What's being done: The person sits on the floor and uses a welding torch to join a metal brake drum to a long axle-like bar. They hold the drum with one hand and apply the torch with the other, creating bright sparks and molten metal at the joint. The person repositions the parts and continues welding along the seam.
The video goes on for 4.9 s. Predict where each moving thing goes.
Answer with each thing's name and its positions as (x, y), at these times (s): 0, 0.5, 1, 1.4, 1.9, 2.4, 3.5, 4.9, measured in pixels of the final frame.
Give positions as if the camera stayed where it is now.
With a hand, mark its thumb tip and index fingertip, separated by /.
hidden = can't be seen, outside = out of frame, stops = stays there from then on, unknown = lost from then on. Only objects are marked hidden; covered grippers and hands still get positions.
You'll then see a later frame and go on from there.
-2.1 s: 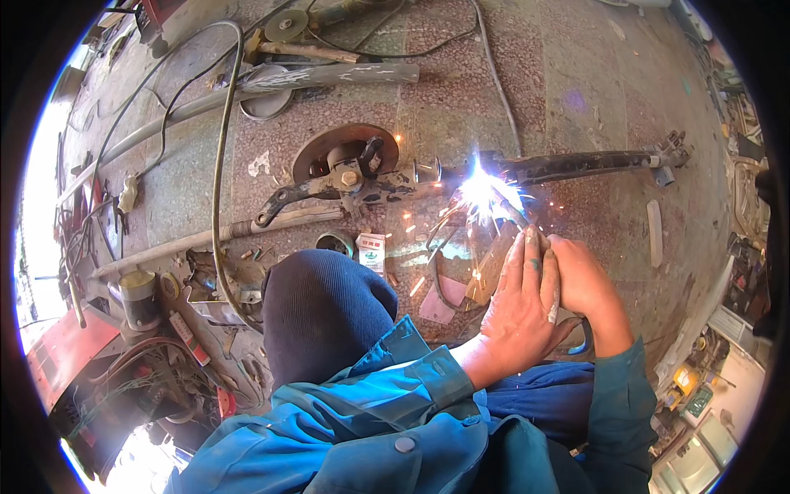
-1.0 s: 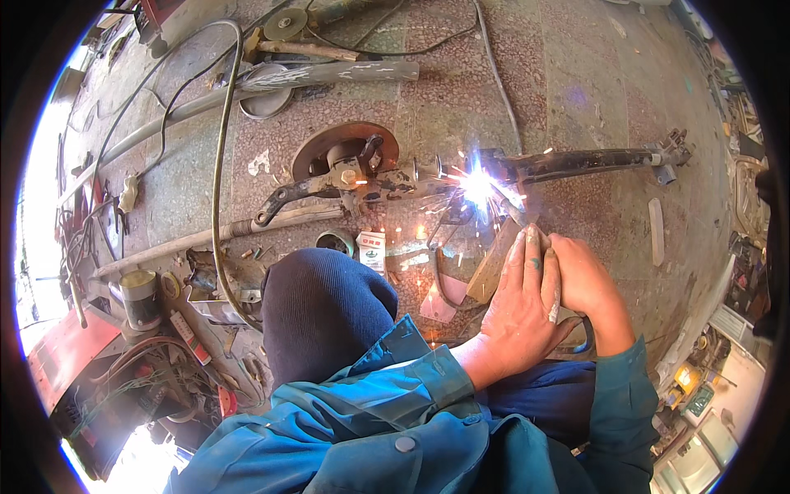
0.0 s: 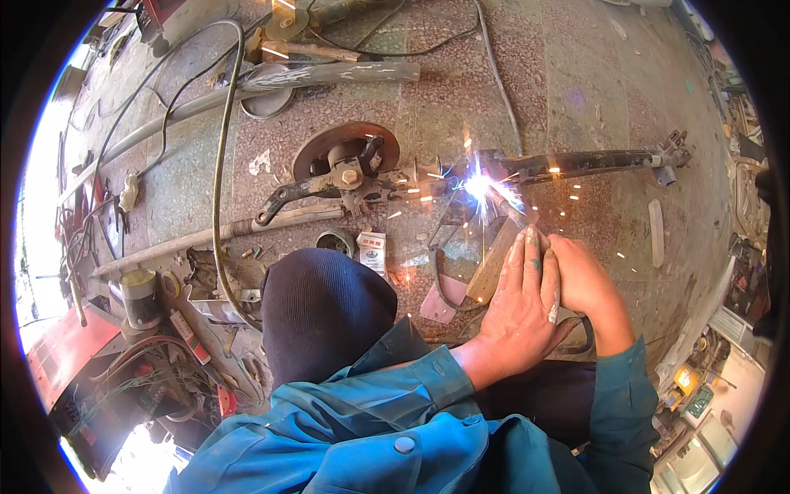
welding torch with red handle: (523, 222) (525, 224) (526, 225) (523, 222) (526, 223) (525, 221) (600, 183) (598, 179)
metal welding ground clamp: (452, 216) (452, 216) (452, 216) (452, 216) (452, 216) (452, 216) (446, 214) (425, 249)
right hand: (543, 258)/(550, 256) (543, 259)/(551, 258) (545, 260)/(552, 257) (542, 259)/(549, 253) (545, 259)/(551, 256) (545, 257)/(547, 254) (595, 201)/(599, 211) (595, 197)/(597, 212)

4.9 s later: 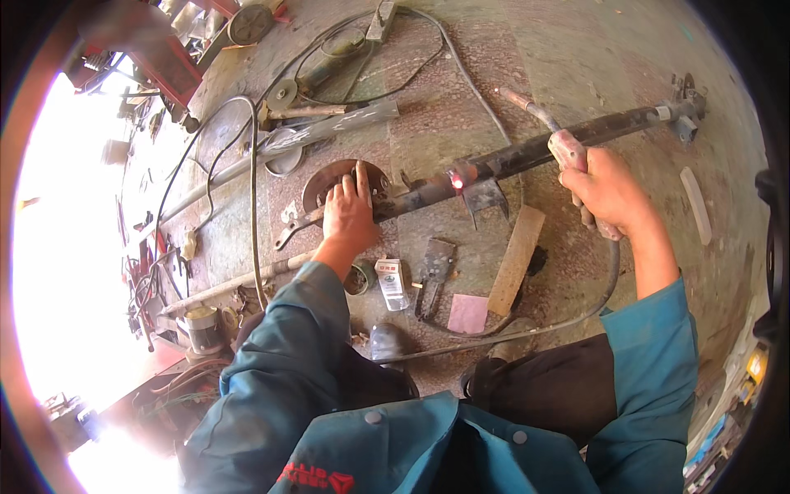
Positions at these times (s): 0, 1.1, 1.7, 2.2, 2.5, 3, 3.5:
welding torch with red handle: (569, 153) (570, 158) (540, 127) (537, 133) (533, 129) (532, 131) (541, 138)
long axle with brake disc: (469, 175) (446, 125) (433, 128) stops
metal welding ground clamp: (436, 267) (436, 267) (436, 267) (441, 264) (433, 257) (423, 209) (407, 189)
left hand: (369, 217)/(357, 163) (359, 187)/(348, 131) (441, 275)/(410, 256) (440, 295)/(421, 283) (446, 290)/(421, 281) (441, 241)/(418, 229) (424, 211)/(395, 207)
right hand: (569, 174)/(581, 190) (570, 181)/(586, 193) (539, 150)/(550, 161) (534, 155)/(542, 165) (530, 151)/(541, 162) (529, 154)/(540, 163) (539, 163)/(551, 172)

